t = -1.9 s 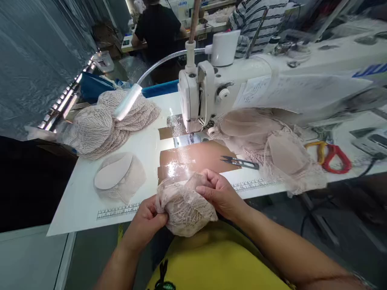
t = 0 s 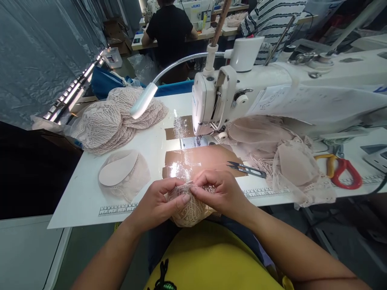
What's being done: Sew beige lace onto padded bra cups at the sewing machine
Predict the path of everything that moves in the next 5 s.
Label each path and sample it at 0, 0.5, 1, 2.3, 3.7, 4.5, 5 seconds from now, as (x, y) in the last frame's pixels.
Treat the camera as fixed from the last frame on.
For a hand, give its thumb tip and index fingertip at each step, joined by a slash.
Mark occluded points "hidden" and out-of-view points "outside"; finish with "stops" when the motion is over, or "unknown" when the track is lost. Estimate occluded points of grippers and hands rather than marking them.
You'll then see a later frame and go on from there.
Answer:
beige lace-covered bra cup: (189, 206) (195, 200) (146, 162) (180, 149) (182, 148) (192, 179) (193, 176)
left hand: (188, 196)/(190, 197) (189, 188)/(190, 192) (135, 145)/(133, 145) (197, 150)/(201, 147) (182, 153)/(191, 148) (198, 166)/(204, 161) (195, 161)/(200, 149)
right hand: (192, 187)/(198, 195) (195, 180)/(196, 183) (221, 159)/(216, 158) (210, 153)/(199, 150) (209, 153)/(200, 154) (209, 155)/(200, 153) (210, 154)/(203, 152)

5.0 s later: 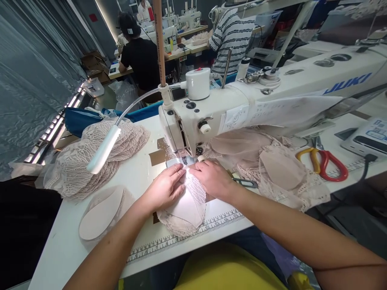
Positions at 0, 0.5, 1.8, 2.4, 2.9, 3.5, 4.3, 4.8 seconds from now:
beige lace-covered bra cup: (184, 203) (175, 197) (165, 191) (166, 188) (166, 190) (168, 185) (161, 171) (159, 169)
left hand: (184, 185)/(187, 170) (172, 182)/(186, 169) (184, 195)/(191, 189) (185, 192)/(191, 185) (184, 185)/(189, 176) (175, 183)/(187, 171) (178, 176)/(188, 170) (176, 171)/(185, 165)
right hand: (198, 174)/(191, 172) (197, 174)/(192, 175) (208, 197)/(194, 195) (208, 189)/(196, 189) (209, 190)/(199, 191) (206, 186)/(198, 187) (198, 174)/(191, 174) (197, 172)/(188, 170)

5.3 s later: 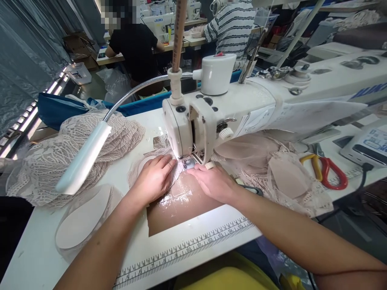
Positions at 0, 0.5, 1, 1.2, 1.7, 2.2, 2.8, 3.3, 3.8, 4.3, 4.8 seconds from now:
beige lace-covered bra cup: (155, 173) (170, 198) (170, 198) (170, 196) (169, 194) (169, 189) (165, 178) (164, 175) (163, 177) (163, 176) (162, 181)
left hand: (172, 172)/(176, 162) (180, 182)/(181, 176) (184, 184)/(187, 173) (183, 183)/(186, 172) (184, 188)/(187, 176) (183, 184)/(187, 172) (180, 179)/(187, 172) (180, 177)/(184, 169) (183, 188)/(188, 177) stops
right hand: (197, 175)/(187, 173) (199, 175)/(190, 174) (197, 177)/(188, 175) (197, 177)/(189, 176) (193, 184)/(191, 182) (194, 179)/(190, 177) (195, 179)/(191, 178) (195, 177)/(187, 174) (197, 176)/(188, 172) (197, 178)/(189, 176) (197, 181)/(188, 178)

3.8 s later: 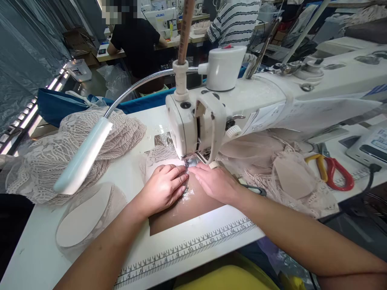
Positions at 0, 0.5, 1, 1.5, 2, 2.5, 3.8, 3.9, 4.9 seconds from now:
beige lace-covered bra cup: (164, 176) (165, 175) (163, 180) (163, 180) (162, 182) (159, 180) (144, 169) (142, 168) (139, 170)
beige padded bra cup with mesh: (88, 217) (88, 217) (88, 217) (88, 217) (88, 217) (88, 217) (88, 217) (88, 217) (95, 240)
left hand: (184, 188)/(190, 176) (184, 186)/(189, 174) (186, 186)/(190, 176) (186, 185)/(187, 173) (186, 187)/(191, 180) (184, 184)/(189, 175) (170, 168)/(176, 160) (168, 167)/(173, 159) (72, 244)/(72, 239)
right hand: (199, 175)/(190, 171) (199, 177)/(191, 176) (199, 180)/(190, 178) (200, 176)/(190, 172) (199, 181)/(191, 179) (199, 178)/(190, 174) (200, 177)/(189, 176) (200, 176)/(188, 175) (200, 178)/(192, 180)

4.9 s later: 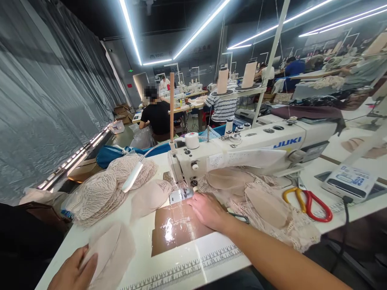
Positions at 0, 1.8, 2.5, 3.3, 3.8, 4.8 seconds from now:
beige padded bra cup with mesh: (110, 256) (179, 251) (179, 232) (179, 227) (180, 232) (181, 229)
left hand: (97, 253)/(94, 254) (173, 242)/(174, 240) (180, 208)/(178, 212) (171, 201)/(172, 196) (180, 202)/(182, 199) (184, 216)/(185, 200)
right hand: (195, 206)/(189, 208) (222, 277)/(209, 289) (191, 229)/(193, 228) (190, 229)/(191, 225) (189, 222)/(191, 219) (190, 212)/(188, 204)

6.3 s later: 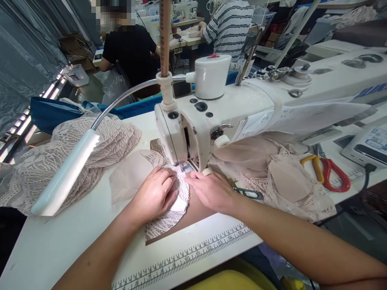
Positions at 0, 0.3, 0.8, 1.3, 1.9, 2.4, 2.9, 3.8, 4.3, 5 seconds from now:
beige padded bra cup with mesh: (167, 201) (166, 201) (166, 201) (166, 198) (165, 188) (163, 182) (161, 179) (161, 181) (160, 180) (159, 178)
left hand: (176, 190)/(179, 184) (175, 190)/(185, 183) (177, 193)/(188, 182) (177, 189)/(187, 179) (176, 186)/(186, 176) (177, 186)/(182, 172) (176, 200)/(178, 189) (175, 195)/(175, 197) (179, 195)/(186, 181) (180, 192)/(184, 177)
right hand: (195, 184)/(189, 185) (198, 179)/(187, 178) (194, 182)/(185, 181) (193, 182)/(185, 178) (195, 182)/(186, 182) (194, 181)/(184, 176) (195, 187)/(185, 187) (197, 189)/(184, 189) (198, 189)/(188, 189) (196, 184)/(186, 181)

